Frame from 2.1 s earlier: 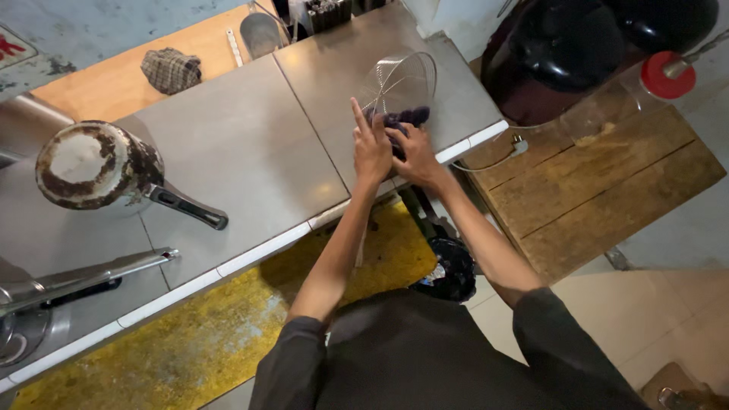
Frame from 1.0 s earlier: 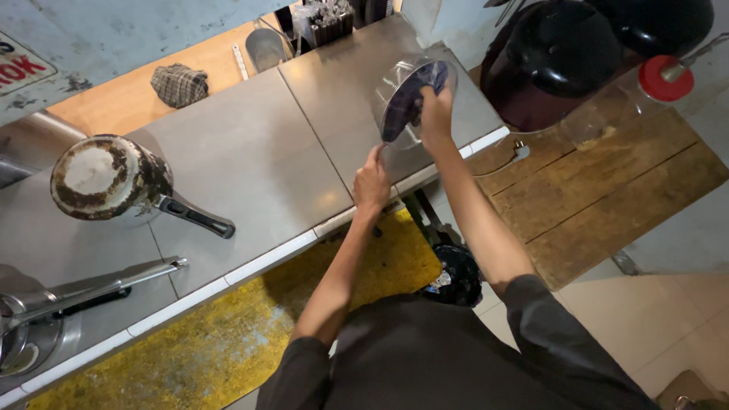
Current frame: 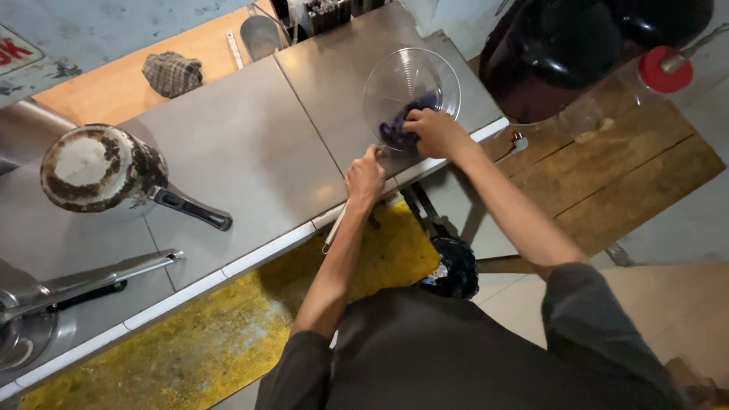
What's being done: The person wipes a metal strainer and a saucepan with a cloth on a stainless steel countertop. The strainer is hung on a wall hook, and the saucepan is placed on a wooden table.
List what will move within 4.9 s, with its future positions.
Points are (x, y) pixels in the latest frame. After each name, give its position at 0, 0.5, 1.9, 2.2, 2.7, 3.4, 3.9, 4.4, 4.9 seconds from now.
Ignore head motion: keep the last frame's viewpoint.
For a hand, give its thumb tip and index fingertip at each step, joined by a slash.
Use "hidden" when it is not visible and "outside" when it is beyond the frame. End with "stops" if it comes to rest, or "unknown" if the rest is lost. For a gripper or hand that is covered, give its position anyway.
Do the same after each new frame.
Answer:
wire skimmer strainer with steel handle: (411, 98) (413, 110) (424, 112) (422, 110) (413, 111) (404, 111) (405, 112) (404, 112) (399, 109)
purple checked cloth: (403, 125) (417, 61) (397, 152) (391, 127) (395, 100) (373, 130) (401, 138) (398, 110) (383, 122)
left hand: (375, 157)/(379, 149) (372, 147)/(371, 145) (373, 158)/(370, 151) (373, 163)/(370, 155) (372, 168)/(369, 167) (366, 168)/(365, 167) (375, 162)/(368, 170) (377, 160)/(369, 165) (372, 158)/(368, 161)
right hand: (424, 142)/(406, 131) (437, 96)/(415, 84) (402, 154)/(403, 134) (393, 122)/(400, 100) (406, 87)/(420, 79) (382, 143)/(375, 131) (421, 149)/(405, 142) (413, 123)/(405, 108) (390, 137)/(380, 124)

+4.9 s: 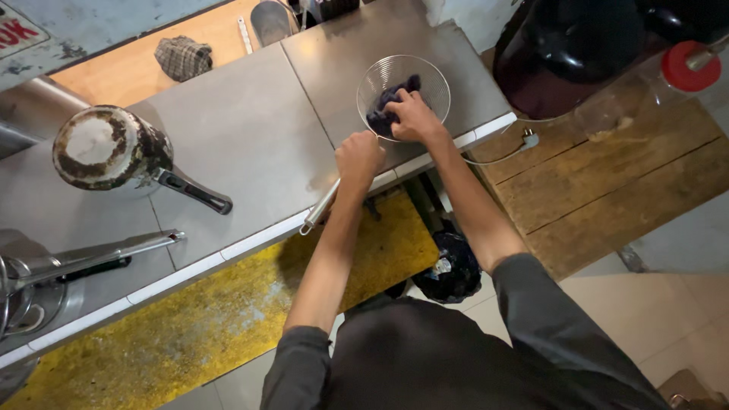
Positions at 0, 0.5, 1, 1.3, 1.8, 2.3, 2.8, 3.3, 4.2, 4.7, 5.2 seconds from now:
wire skimmer strainer with steel handle: (403, 96) (411, 94) (416, 92) (412, 93) (411, 93) (409, 88) (413, 99) (415, 101) (408, 99) (409, 103) (410, 110)
purple checked cloth: (387, 109) (388, 114) (394, 84) (389, 99) (395, 112) (396, 82) (402, 108) (389, 113) (416, 76) (424, 139) (414, 164)
left hand: (375, 145)/(370, 148) (381, 131)/(372, 131) (389, 127)/(382, 132) (389, 130)/(380, 134) (389, 131)/(380, 132) (388, 128)/(379, 130) (384, 131)/(370, 126) (387, 137)/(376, 122) (388, 136)/(369, 116) (384, 143)/(365, 113) (385, 143)/(373, 138)
right hand: (394, 125)/(384, 111) (398, 122)/(393, 107) (397, 103)/(397, 75) (393, 117)/(383, 95) (390, 133)/(387, 120) (407, 102)/(397, 77) (406, 131)/(428, 109) (393, 126)/(394, 124) (431, 91)/(429, 73) (444, 139)/(438, 126) (427, 160)/(412, 149)

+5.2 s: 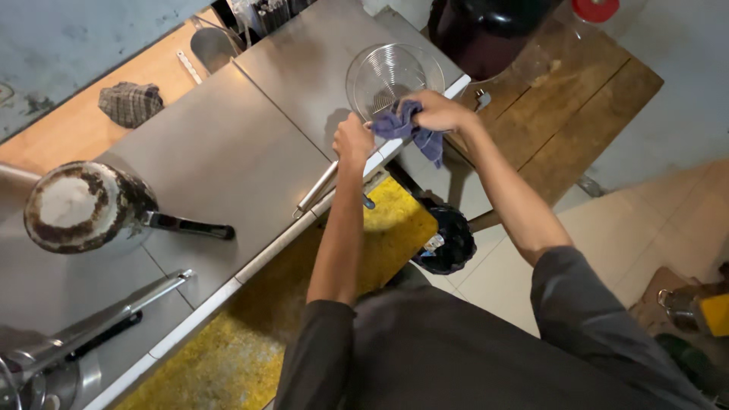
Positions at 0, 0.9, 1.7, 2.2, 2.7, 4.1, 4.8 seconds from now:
wire skimmer strainer with steel handle: (387, 84) (322, 92) (273, 99) (343, 84) (461, 95) (709, 182) outside
purple checked cloth: (410, 128) (384, 135) (342, 133) (344, 136) (344, 136) (344, 136) hidden
left hand: (370, 123)/(357, 122) (308, 142)/(308, 138) (301, 156)/(307, 147) (352, 149)/(358, 135) (446, 144)/(453, 153) (681, 165)/(647, 157) outside/(726, 64)
right hand: (417, 123)/(401, 119) (393, 128)/(390, 119) (343, 143)/(363, 109) (384, 140)/(402, 92) (455, 155)/(468, 148) outside outside

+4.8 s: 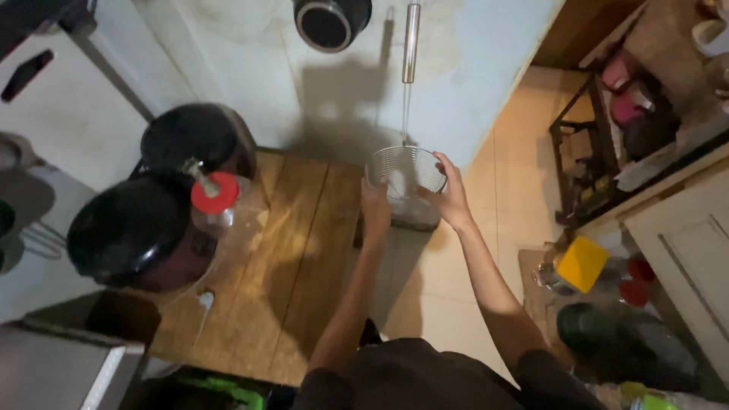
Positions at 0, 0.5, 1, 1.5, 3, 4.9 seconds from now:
wire skimmer strainer with steel handle: (406, 180) (400, 103) (399, 81) (396, 73) (399, 62) (414, 66)
left hand: (384, 180)/(370, 172) (381, 108)/(366, 99) (379, 91)/(360, 93) (377, 78)/(358, 82) (384, 37)/(367, 28) outside
right hand: (416, 191)/(437, 154) (410, 112)/(430, 74) (408, 91)/(428, 54) (407, 82)/(424, 45) (400, 78)/(414, 43) unknown

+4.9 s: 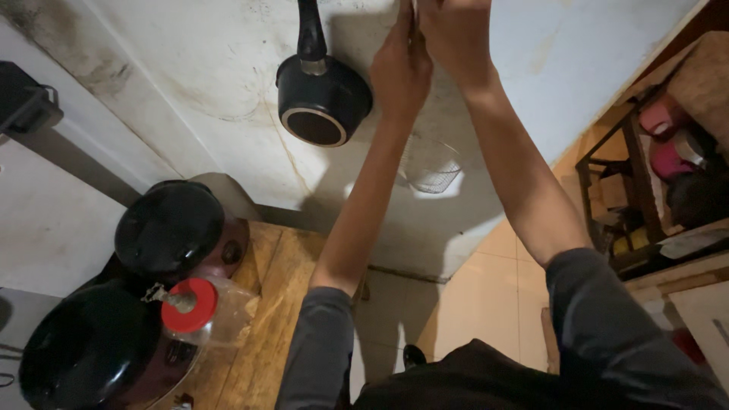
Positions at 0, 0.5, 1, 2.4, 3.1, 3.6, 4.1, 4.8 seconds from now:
wire skimmer strainer with steel handle: (431, 166) (439, 190) (437, 177) (414, 25) (429, 17) (431, 14) (425, 12) (452, 23)
left hand: (417, 31)/outside (439, 37)/(427, 1) (401, 121)/(399, 102) (332, 6)/outside outside outside outside (390, 130)/(365, 102)

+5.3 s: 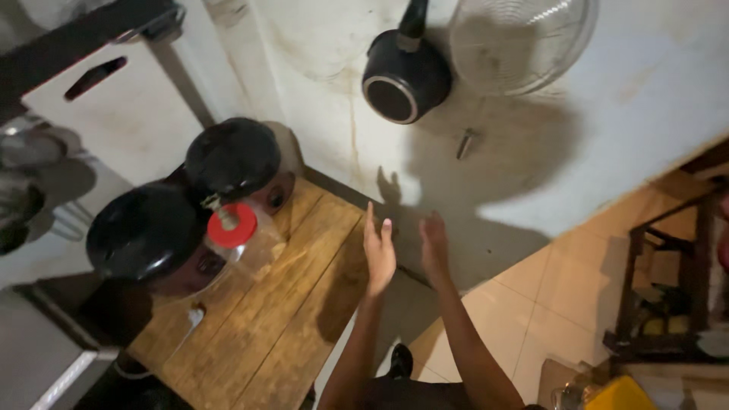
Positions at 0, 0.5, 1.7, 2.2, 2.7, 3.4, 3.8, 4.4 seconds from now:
left hand: (386, 221)/(369, 204) (337, 292)/(319, 277) outside outside outside outside outside outside
right hand: (424, 223)/(434, 211) (354, 280)/(354, 259) outside outside outside outside outside outside

